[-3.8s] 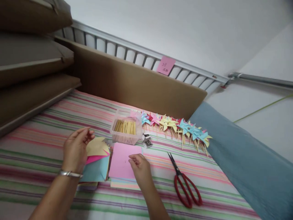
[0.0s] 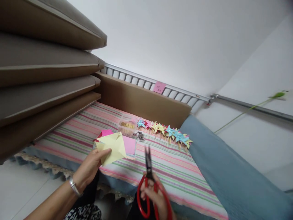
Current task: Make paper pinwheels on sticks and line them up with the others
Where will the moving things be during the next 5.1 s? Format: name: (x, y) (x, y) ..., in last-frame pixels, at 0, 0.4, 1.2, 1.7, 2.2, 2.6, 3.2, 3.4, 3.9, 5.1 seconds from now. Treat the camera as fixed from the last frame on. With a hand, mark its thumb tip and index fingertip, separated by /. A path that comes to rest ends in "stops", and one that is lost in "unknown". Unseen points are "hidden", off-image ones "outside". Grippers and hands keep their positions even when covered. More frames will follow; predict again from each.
yellow paper square: (112, 147) (112, 160) (115, 166) (116, 169) (117, 170) (106, 161) (96, 162) (100, 153) (107, 158) (111, 168)
red-handled scissors: (150, 182) (134, 211) (134, 218) outside outside (142, 206) (115, 157) (116, 155) (131, 186) (131, 214)
left hand: (113, 149)/(115, 146) (114, 160)/(115, 156) (117, 166)/(119, 162) (118, 169)/(121, 164) (119, 171)/(124, 162) (109, 162)/(112, 160) (95, 156)/(101, 152) (92, 151)/(97, 149) (109, 157)/(111, 154) (113, 165)/(114, 161)
right hand: (145, 186)/(143, 175) outside/(124, 204) outside/(124, 216) outside/(123, 218) outside/(125, 219) outside/(135, 201) (107, 160)/(110, 151) (108, 154)/(112, 148) (121, 185)/(123, 172) outside/(120, 215)

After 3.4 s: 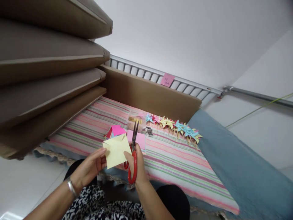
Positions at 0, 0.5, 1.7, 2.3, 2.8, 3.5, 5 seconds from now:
yellow paper square: (117, 151) (125, 155) (133, 165) (128, 161) (138, 186) (136, 167) (131, 169)
red-handled scissors: (133, 153) (152, 184) (155, 212) (155, 213) (171, 189) (160, 180) (157, 216)
left hand: (109, 149)/(112, 147) (127, 155)/(127, 151) (135, 164)/(134, 159) (131, 160)/(130, 157) (140, 184)/(141, 180) (144, 168)/(142, 158) (136, 170)/(136, 164)
right hand: (125, 152)/(128, 146) (142, 183)/(142, 170) outside/(143, 212) outside/(146, 213) (160, 190)/(158, 169) (150, 180)/(151, 164) outside/(144, 212)

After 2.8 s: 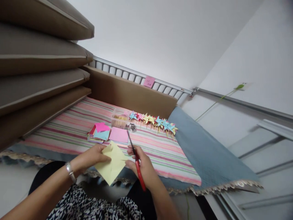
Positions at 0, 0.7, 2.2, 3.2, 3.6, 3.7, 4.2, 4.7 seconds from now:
yellow paper square: (111, 163) (111, 149) (106, 150) (112, 163) (118, 156) (118, 153) (106, 148) (106, 150)
red-handled scissors: (137, 160) (130, 157) (127, 184) (143, 160) (134, 154) (135, 153) (129, 169) (127, 183)
left hand: (113, 161)/(115, 159) (116, 148)/(117, 143) (109, 149)/(111, 147) (114, 162)/(116, 160) (114, 152)/(117, 153) (114, 150)/(118, 149) (110, 146)/(110, 144) (109, 148)/(109, 148)
right hand: (128, 162)/(128, 148) (122, 157)/(125, 147) (118, 190)/(117, 184) (133, 164)/(135, 150) (125, 155)/(128, 145) (126, 153)/(129, 144) (120, 172)/(121, 160) (119, 189)/(118, 186)

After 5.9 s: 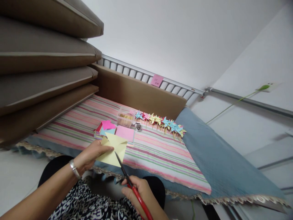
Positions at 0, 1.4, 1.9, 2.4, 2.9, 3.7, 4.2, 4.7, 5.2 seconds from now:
yellow paper square: (113, 149) (122, 160) (120, 152) (114, 148) (114, 149) (116, 149) (116, 149) (110, 144) (110, 140)
red-handled scissors: (130, 184) (139, 156) (140, 158) (139, 174) (139, 184) (138, 183) (138, 183) (138, 179) (156, 147)
left hand: (117, 149)/(118, 148) (122, 152)/(123, 152) (124, 153)/(125, 145) (117, 148)/(118, 145) (117, 148)/(119, 144) (119, 149)/(121, 144) (119, 150)/(122, 145) (114, 144)/(114, 142) (112, 140)/(113, 138)
right hand: (122, 188)/(122, 187) (131, 157)/(132, 148) (131, 156)/(134, 148) (131, 178)/(130, 170) (131, 188)/(128, 185) (128, 188)/(128, 184) (129, 189)/(128, 186) (139, 182)/(130, 171) (152, 147)/(155, 145)

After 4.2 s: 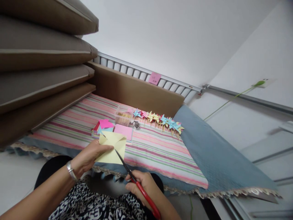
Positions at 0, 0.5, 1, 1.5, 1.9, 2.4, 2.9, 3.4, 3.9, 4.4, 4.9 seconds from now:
yellow paper square: (113, 147) (107, 143) (107, 138) (111, 140) (118, 138) (109, 151) (111, 152) stops
red-handled scissors: (135, 180) (135, 176) (154, 144) stops
left hand: (115, 148)/(118, 144) (111, 143)/(111, 140) (109, 139)/(110, 136) (114, 140)/(115, 137) (102, 142)/(104, 141) (108, 144)/(115, 144) (114, 151)/(114, 149) (115, 152)/(116, 151) (115, 153)/(116, 152) (115, 153)/(116, 152) (113, 154)/(114, 152)
right hand: (126, 186)/(126, 183) (137, 179)/(127, 169) (150, 144)/(153, 142) (122, 142)/(120, 141) (127, 139)/(125, 141) (122, 157)/(116, 155) (120, 161)/(117, 161) (118, 160)/(117, 162) (117, 156)/(116, 157) (116, 155)/(116, 156) (121, 151)/(121, 143)

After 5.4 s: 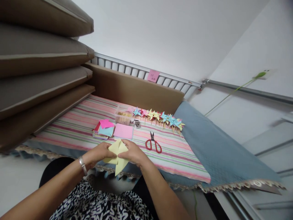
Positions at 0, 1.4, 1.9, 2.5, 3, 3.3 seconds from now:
yellow paper square: (118, 156) (113, 145) (114, 148) (119, 150) stops
left hand: (118, 156)/(120, 154) (116, 145)/(116, 144) (116, 147)/(116, 145) (121, 152)/(121, 152) (122, 153)/(122, 155) (122, 154)/(122, 155)
right hand: (119, 156)/(116, 144) (127, 153)/(124, 142) (126, 159)/(119, 157) (123, 156)/(121, 157) stops

